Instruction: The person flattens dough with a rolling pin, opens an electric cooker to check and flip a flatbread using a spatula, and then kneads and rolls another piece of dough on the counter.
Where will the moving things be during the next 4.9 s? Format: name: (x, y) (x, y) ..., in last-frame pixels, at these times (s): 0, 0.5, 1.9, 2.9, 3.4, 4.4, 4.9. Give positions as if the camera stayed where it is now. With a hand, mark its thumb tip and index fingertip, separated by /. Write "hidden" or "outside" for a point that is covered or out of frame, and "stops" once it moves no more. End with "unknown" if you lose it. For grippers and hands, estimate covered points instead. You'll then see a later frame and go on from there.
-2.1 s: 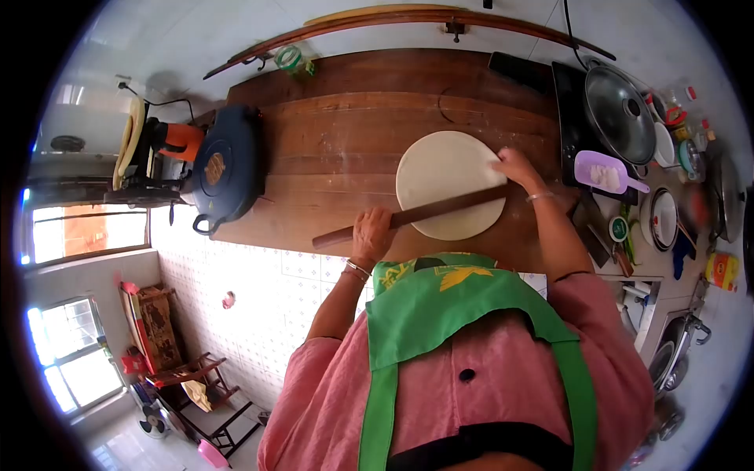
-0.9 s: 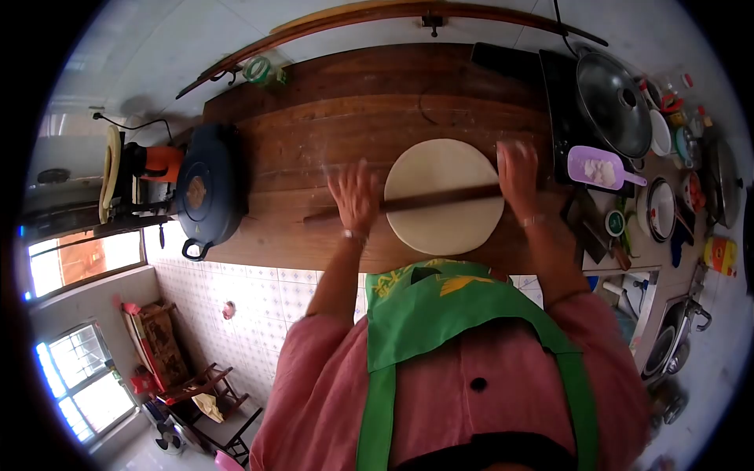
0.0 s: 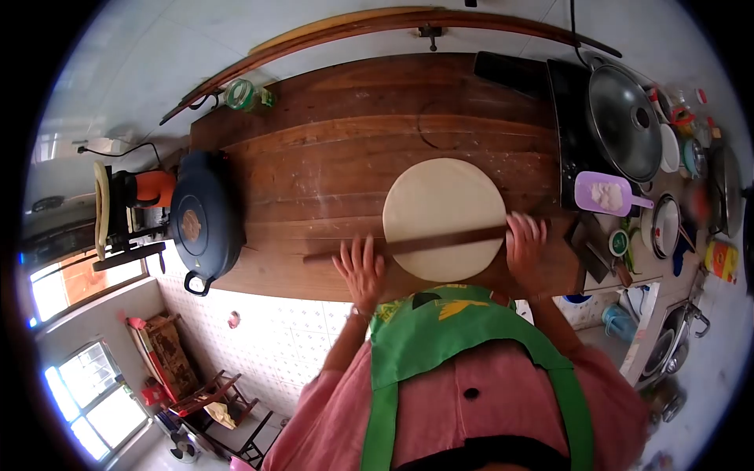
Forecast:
dark wooden rolling pin: (424, 244) (417, 193) (415, 181) (429, 291) (423, 290) (410, 233) (404, 208)
round flat sheet of dough: (444, 219) (444, 219) (442, 206) (444, 186) (421, 191) (429, 207) (429, 207)
left hand: (379, 257)/(368, 237) (359, 179)/(345, 162) (379, 199)/(368, 181) (406, 299)/(406, 283) (403, 301)/(399, 289) (357, 216)/(349, 198) (340, 187)/(325, 173)
right hand: (510, 233)/(511, 218) (497, 142)/(495, 133) (449, 152)/(451, 141) (480, 199)/(476, 192) (446, 229)/(443, 215) (483, 176)/(480, 163) (487, 146)/(486, 135)

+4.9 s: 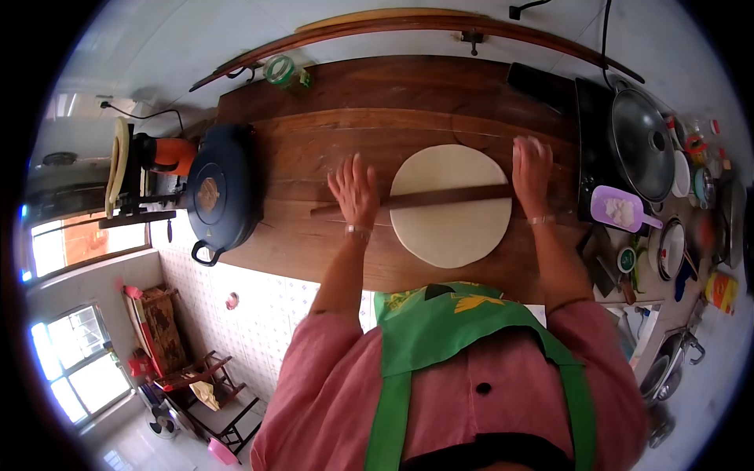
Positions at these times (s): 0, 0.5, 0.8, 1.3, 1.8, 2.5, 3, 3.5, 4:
dark wooden rolling pin: (431, 198) (431, 191) (430, 187) (423, 146) (422, 128) (414, 203) (441, 282) (431, 278) (437, 241)
round flat sheet of dough: (450, 206) (450, 206) (450, 206) (450, 206) (450, 206) (448, 189) (462, 196) (448, 209) (448, 209)
left hand: (371, 170)/(358, 155) (374, 179)/(359, 163) (375, 178)/(365, 161) (371, 115)/(362, 103) (373, 94)/(362, 82) (393, 221)/(384, 211) (423, 294)/(413, 278) (409, 288)/(404, 275) (386, 224)/(374, 206)
right hand: (516, 149)/(516, 139) (519, 164)/(520, 151) (515, 167)/(514, 157) (500, 106)/(500, 101) (496, 94)/(497, 93) (473, 151)/(480, 147) (517, 207)/(513, 201) (513, 243)/(516, 239) (512, 189)/(511, 178)

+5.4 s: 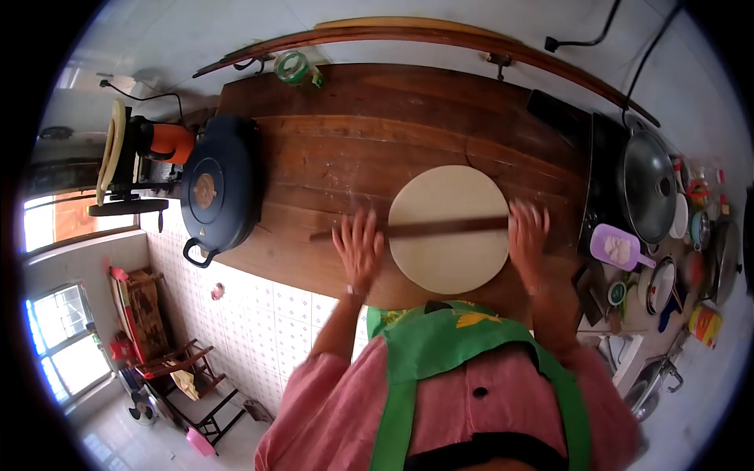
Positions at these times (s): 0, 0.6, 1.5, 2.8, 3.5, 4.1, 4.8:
dark wooden rolling pin: (431, 228) (426, 207) (410, 235) (376, 276) (410, 314) (416, 282) (413, 255)
round flat sheet of dough: (449, 228) (449, 228) (450, 225) (376, 190) (406, 222) (420, 224) (420, 224)
left hand: (378, 234)/(369, 212) (379, 204)/(368, 181) (385, 249)/(381, 241) (363, 298)/(355, 287) (391, 326)/(385, 320) (375, 294)/(368, 280) (357, 261)/(345, 243)
right hand: (512, 220)/(515, 206) (506, 192)/(508, 177) (470, 184)/(472, 176) (385, 163)/(382, 159) (450, 242)/(447, 229) (499, 267)/(499, 257) (500, 239)/(499, 226)

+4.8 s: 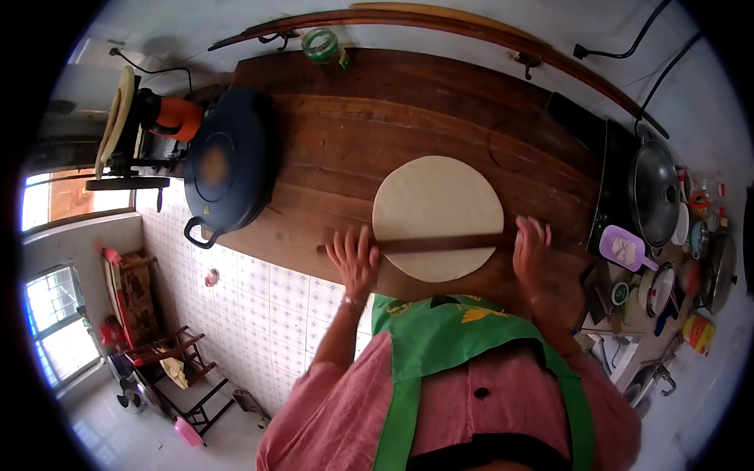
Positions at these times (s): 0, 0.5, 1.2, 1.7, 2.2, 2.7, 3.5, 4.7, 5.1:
dark wooden rolling pin: (434, 244) (432, 230) (428, 193) (410, 186) (432, 254) (446, 278) (458, 257) (451, 207) (440, 183)
round flat sheet of dough: (438, 218) (438, 218) (438, 218) (438, 218) (446, 205) (459, 223) stops
left hand: (374, 248)/(363, 228) (369, 236)/(359, 216) (369, 189)/(358, 169) (375, 191)/(367, 170) (399, 276)/(388, 267) (403, 289)/(398, 283) (394, 269)/(383, 249) (395, 224)/(384, 200) (397, 189)/(388, 165)
right hand: (519, 232)/(518, 220) (516, 230)/(516, 215) (509, 195)/(509, 180) (457, 158)/(458, 150) (484, 180)/(480, 172) (516, 240)/(516, 236) (535, 248)/(537, 233) (524, 202)/(527, 187) (488, 157)/(489, 143)

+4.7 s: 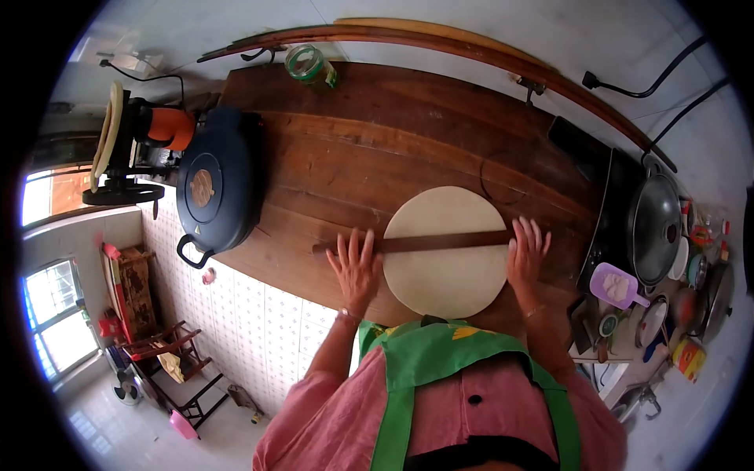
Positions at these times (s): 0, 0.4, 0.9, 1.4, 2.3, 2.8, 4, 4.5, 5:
dark wooden rolling pin: (436, 241) (425, 218) (425, 293) (440, 331) (415, 312) (408, 290) (411, 261) (399, 242) (415, 291)
round flat sheet of dough: (447, 252) (447, 252) (448, 253) (460, 252) (427, 258) stops
left hand: (378, 256)/(368, 231) (381, 223)/(372, 198) (386, 306)/(381, 300) (401, 334)/(395, 328) (371, 310)/(360, 294) (361, 297)/(349, 279) (363, 275)/(351, 254) (369, 249)/(362, 227) (374, 309)/(365, 300)
right hand: (513, 239)/(518, 223) (478, 191)/(480, 176) (483, 236)/(478, 225) (499, 279)/(494, 268) (498, 288)/(499, 280) (500, 273)/(501, 260) (495, 257)/(497, 241) (457, 211)/(461, 199) (462, 246)/(461, 234)

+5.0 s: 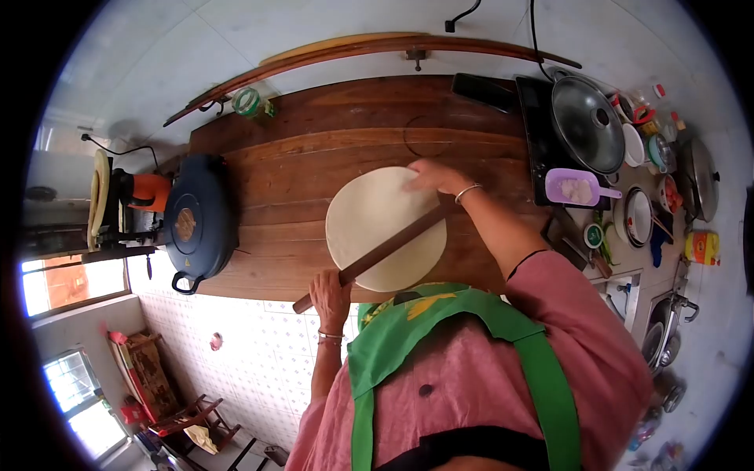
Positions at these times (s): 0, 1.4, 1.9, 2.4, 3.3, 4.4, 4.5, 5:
dark wooden rolling pin: (379, 253) (395, 264) (374, 221) (367, 199) (345, 179) (289, 63) (289, 64) (267, 71)
round flat sheet of dough: (386, 228) (404, 230) stops
left hand: (348, 281)/(336, 273) (362, 292)/(346, 276) (342, 244)/(329, 228) (318, 192)/(305, 181) (296, 216)/(280, 205) (311, 220)/(299, 208) stops
right hand: (404, 196)/(402, 190) (475, 231)/(470, 216) (441, 188)/(436, 175) (409, 138)/(407, 127) (410, 154)/(396, 135) (315, 58)/(300, 51) (314, 60)/(300, 53) (307, 79)/(298, 68)

